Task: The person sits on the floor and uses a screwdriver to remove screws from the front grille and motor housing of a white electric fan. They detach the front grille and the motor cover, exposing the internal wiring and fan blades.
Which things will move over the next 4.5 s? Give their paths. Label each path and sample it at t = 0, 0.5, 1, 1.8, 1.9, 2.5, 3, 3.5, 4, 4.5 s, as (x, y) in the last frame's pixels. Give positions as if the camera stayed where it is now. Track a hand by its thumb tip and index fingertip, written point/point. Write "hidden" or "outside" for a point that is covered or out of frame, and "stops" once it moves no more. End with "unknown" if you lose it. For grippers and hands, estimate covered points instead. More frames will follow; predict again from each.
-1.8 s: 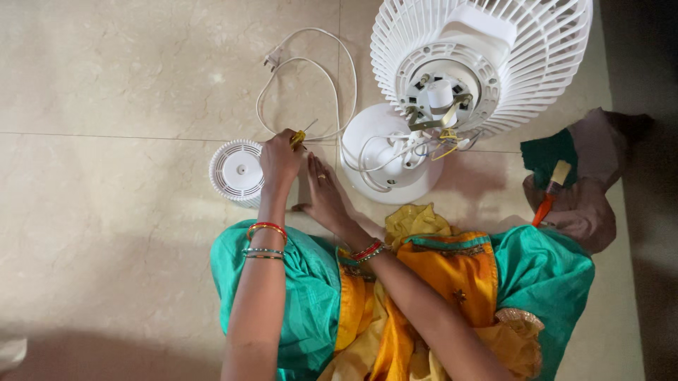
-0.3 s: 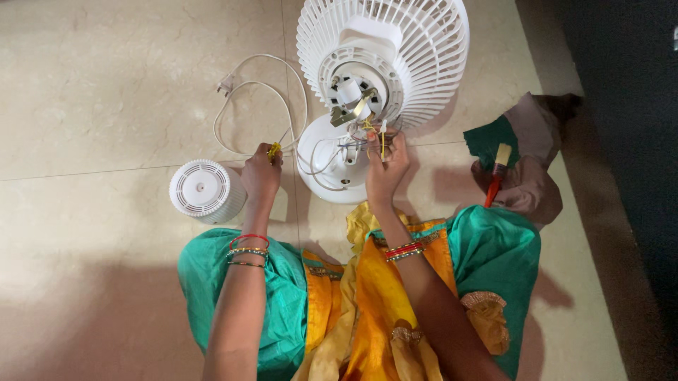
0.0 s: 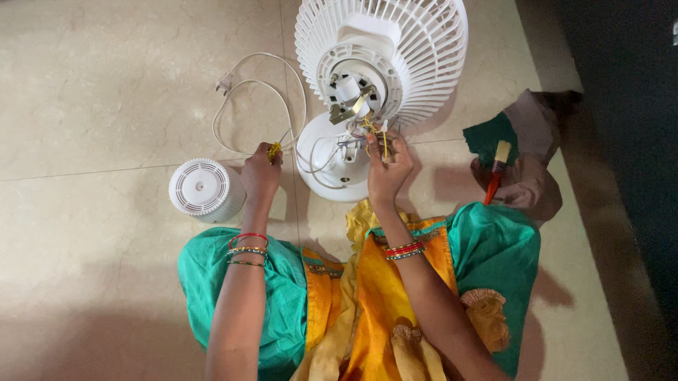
yellow-handled screwdriver: (275, 149) (271, 151) (330, 142) (339, 134) (335, 135) (289, 158) hidden hidden hidden (293, 189)
white electric table fan: (362, 88) (357, 86) (358, 83) (351, 83) (350, 82) (357, 85) (358, 85) (356, 85) (356, 87) (353, 82)
left hand: (281, 151)/(273, 149) (276, 150)/(268, 149) (340, 123)/(324, 98) (337, 119)/(337, 78) (339, 122)/(332, 82) (288, 158)/(281, 148) (308, 186)/(283, 169) (313, 193)/(284, 167) (313, 196)/(281, 169) (297, 109)/(293, 103)
right hand: (370, 139)/(377, 130) (376, 135)/(384, 124) (370, 128)/(388, 103) (375, 130)/(380, 100) (373, 130)/(378, 105) (369, 147)/(373, 141) (397, 133)/(401, 127) (412, 97)/(414, 84) (408, 103)/(405, 79) (405, 102)/(402, 77)

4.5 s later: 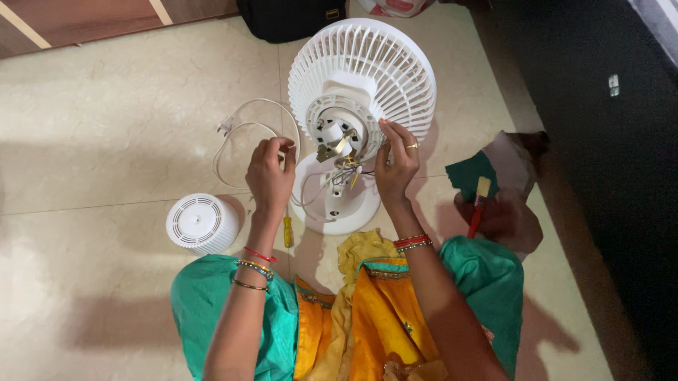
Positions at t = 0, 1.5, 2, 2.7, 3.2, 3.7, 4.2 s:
left hand: (293, 148)/(290, 143) (309, 133)/(306, 124) (333, 152)/(324, 146) (337, 152)/(322, 121) (329, 154)/(310, 126) (330, 176)/(329, 163) (332, 185)/(343, 164)
right hand: (388, 143)/(384, 123) (382, 143)/(379, 124) (379, 141)/(378, 121) (380, 142)/(378, 121) (379, 146)/(378, 122) (347, 186)/(350, 187) (366, 169)/(368, 161)

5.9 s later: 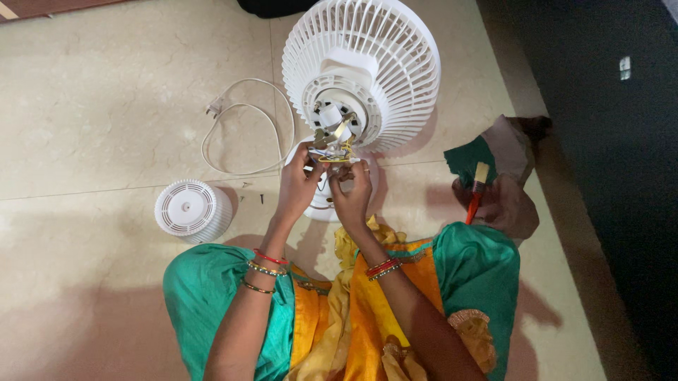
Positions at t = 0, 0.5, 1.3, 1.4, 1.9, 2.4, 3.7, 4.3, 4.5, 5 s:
white electric table fan: (345, 108) (347, 111) (351, 116) (351, 120) (344, 125) (345, 127) (356, 106) (359, 104) stops
left hand: (328, 160)/(321, 142) (322, 168)/(317, 154) (333, 167)/(334, 153) (336, 164)/(333, 150) (336, 158)/(333, 154) (338, 152)/(334, 144) (342, 160)/(336, 141) stops
right hand: (333, 174)/(340, 167) (351, 162)/(358, 145) (345, 154)/(370, 136) (345, 155)/(369, 136) (344, 155)/(363, 137) (341, 158)/(350, 142) (369, 135)/(369, 127) (373, 139)/(369, 119) (380, 144)/(372, 126) (376, 111)/(373, 102)

